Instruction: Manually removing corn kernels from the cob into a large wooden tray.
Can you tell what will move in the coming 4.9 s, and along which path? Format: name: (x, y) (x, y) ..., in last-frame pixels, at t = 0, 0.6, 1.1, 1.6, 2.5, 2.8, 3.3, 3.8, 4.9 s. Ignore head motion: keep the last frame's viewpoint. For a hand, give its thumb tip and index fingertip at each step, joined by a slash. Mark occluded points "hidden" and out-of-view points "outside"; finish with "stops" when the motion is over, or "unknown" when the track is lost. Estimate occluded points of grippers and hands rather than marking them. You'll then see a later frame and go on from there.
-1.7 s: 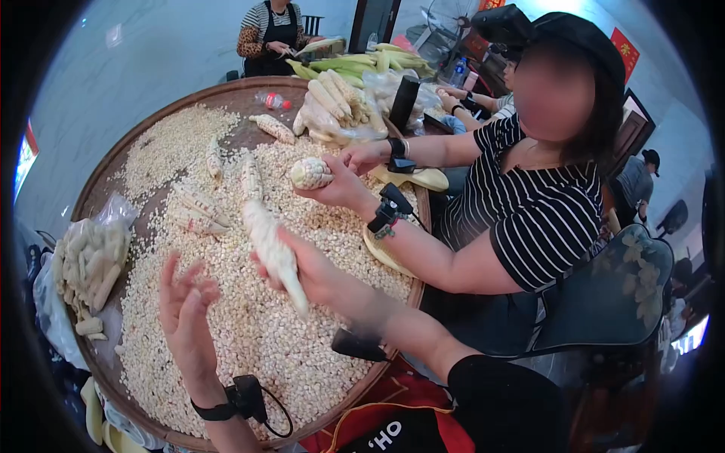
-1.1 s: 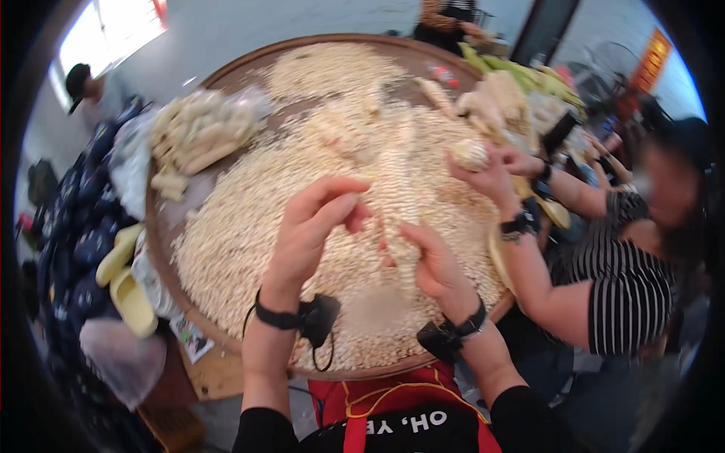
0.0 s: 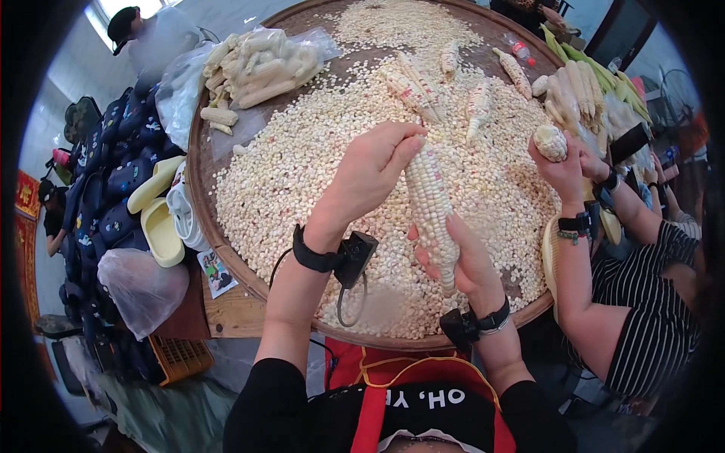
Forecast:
white corn ear with pink specks: (431, 206) (427, 208) (417, 223) (405, 244) (410, 225) (423, 221) (411, 214) (408, 240) (400, 230)
left hand: (415, 141)/(420, 134) (413, 154)/(410, 147) (398, 149)/(403, 160) (378, 177)/(378, 183) (349, 167)/(356, 160) (372, 158)/(388, 154) (377, 167)/(391, 153) (374, 204)/(381, 192) (361, 196)/(363, 183)
right hand: (446, 218)/(421, 203) (430, 233)/(411, 221) (434, 227)/(405, 213) (414, 242)/(391, 226) (424, 232)/(406, 225) (433, 242)/(423, 214) (424, 232)/(415, 204) (416, 255)/(397, 231) (410, 243)/(390, 220)

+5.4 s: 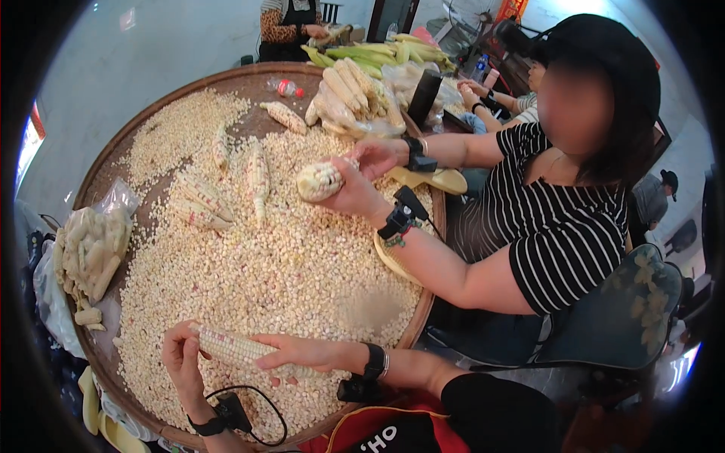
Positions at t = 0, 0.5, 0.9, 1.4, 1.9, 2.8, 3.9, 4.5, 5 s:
white corn ear with pink specks: (247, 352) (247, 352) (249, 361) (253, 338) (277, 358) (244, 318) (248, 315) (238, 320) (233, 303)
left hand: (191, 336)/(193, 332) (196, 338)/(200, 330) (203, 346)/(206, 342) (208, 331)/(211, 319) (226, 348)/(225, 337) (193, 308)/(196, 296) (206, 305)/(199, 283) (183, 300)/(187, 293) (167, 290)/(183, 278)
right hand: (257, 364)/(241, 346) (259, 367)/(246, 347) (264, 375)/(251, 359) (283, 368)/(271, 334) (307, 380)/(289, 335) (274, 343)/(260, 299) (269, 348)/(252, 300) (270, 353)/(260, 314) (273, 335)/(263, 285)

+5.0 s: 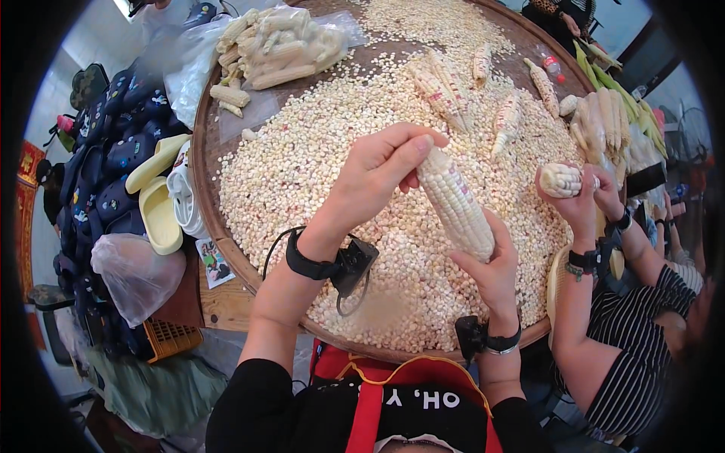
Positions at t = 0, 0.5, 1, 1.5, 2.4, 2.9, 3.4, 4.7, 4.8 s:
white corn ear with pink specks: (457, 205) (459, 207) (461, 208) (458, 210) (470, 207) (457, 207) (460, 212) (467, 218) (466, 216)
left hand: (422, 141)/(441, 145) (431, 156)/(445, 146) (436, 167)/(445, 144) (430, 158)/(441, 149) (438, 164)/(441, 129) (438, 159)/(445, 144) (439, 166)/(446, 152) (425, 185)/(438, 176) (425, 184)/(436, 178)
right hand: (450, 257)/(476, 210) (455, 260)/(468, 215) (465, 249)/(473, 214) (464, 244)/(472, 215) (479, 236)/(477, 212) (467, 238)/(466, 216) (472, 238)/(469, 216) (479, 243)/(482, 224) (478, 243)/(483, 223)

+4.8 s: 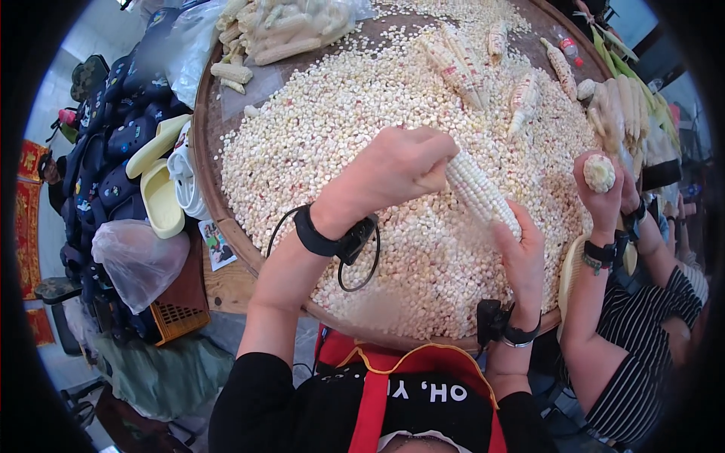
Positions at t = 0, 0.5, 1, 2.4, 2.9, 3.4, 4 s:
white corn ear with pink specks: (481, 197) (481, 192) (481, 195) (454, 191) (439, 195) (435, 204) (409, 207)
left hand: (438, 160)/(451, 155) (441, 142)/(453, 125) (438, 171)/(447, 152) (387, 169)/(392, 155) (386, 172)/(388, 160) (386, 173)/(383, 168) (369, 156)/(369, 164)
right hand: (493, 226)/(498, 205) (499, 223)/(496, 206) (488, 234)/(507, 201) (467, 227)/(494, 187) (457, 219)/(477, 192) (444, 230)/(468, 204) (432, 243)/(439, 217)

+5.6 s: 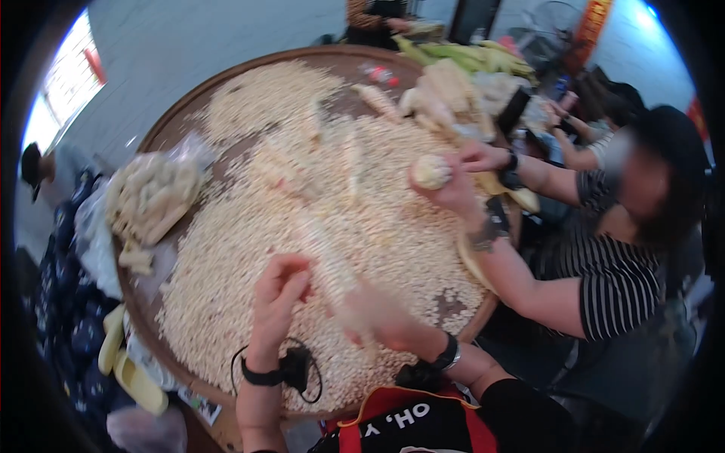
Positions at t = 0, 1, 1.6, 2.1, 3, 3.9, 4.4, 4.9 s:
white corn ear with pink specks: (333, 272) (330, 337) (360, 294) (353, 276) (386, 287) (396, 294) (381, 294) (348, 276)
left hand: (301, 274)/(304, 257) (260, 272)/(271, 264) (295, 268)/(304, 258) (307, 269)/(316, 268) (241, 263)/(225, 241) (399, 340)/(408, 314) (378, 347)/(387, 328) (309, 311)/(303, 280)
right hand: (350, 292)/(338, 278) (344, 327)/(315, 321) (381, 292)/(351, 291) (368, 267)/(344, 281) (408, 275)/(374, 284) (405, 309)/(386, 288) (397, 326)/(374, 288) (369, 305)/(344, 269)

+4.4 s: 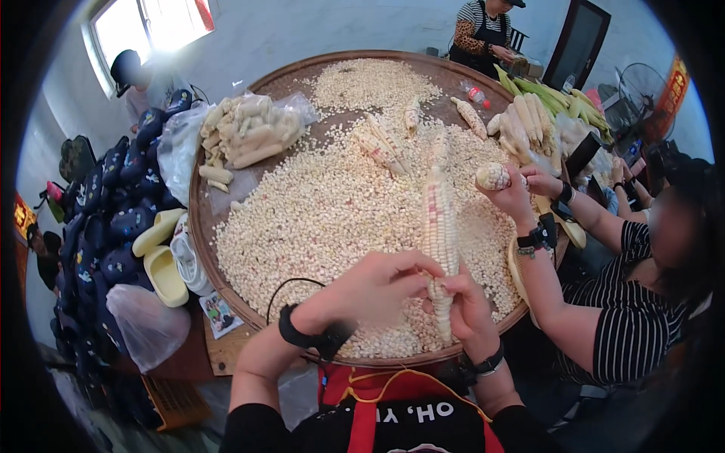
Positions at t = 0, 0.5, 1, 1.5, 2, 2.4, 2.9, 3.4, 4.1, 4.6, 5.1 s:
white corn ear with pink specks: (441, 243) (417, 227) (414, 227) (413, 230) (416, 232) (417, 237) (404, 238) (415, 229) stops
left hand: (426, 282)/(437, 272) (384, 230)/(388, 206) (400, 196)/(405, 182) (400, 202)/(407, 185) (396, 202)/(402, 195) (403, 198)/(405, 190) (394, 194)/(396, 187) (403, 195)/(403, 183) (398, 201)/(403, 192) (394, 201)/(404, 187) (401, 210)/(403, 195)
right hand: (445, 276)/(434, 246) (427, 253)/(414, 224) (408, 263)/(420, 226) (407, 266)/(421, 230) (412, 263)/(425, 229) (404, 269)/(416, 236) (396, 267)/(409, 238) (408, 262)/(429, 229) (399, 268)/(421, 227) (404, 267)/(425, 228) (409, 268)/(427, 230)

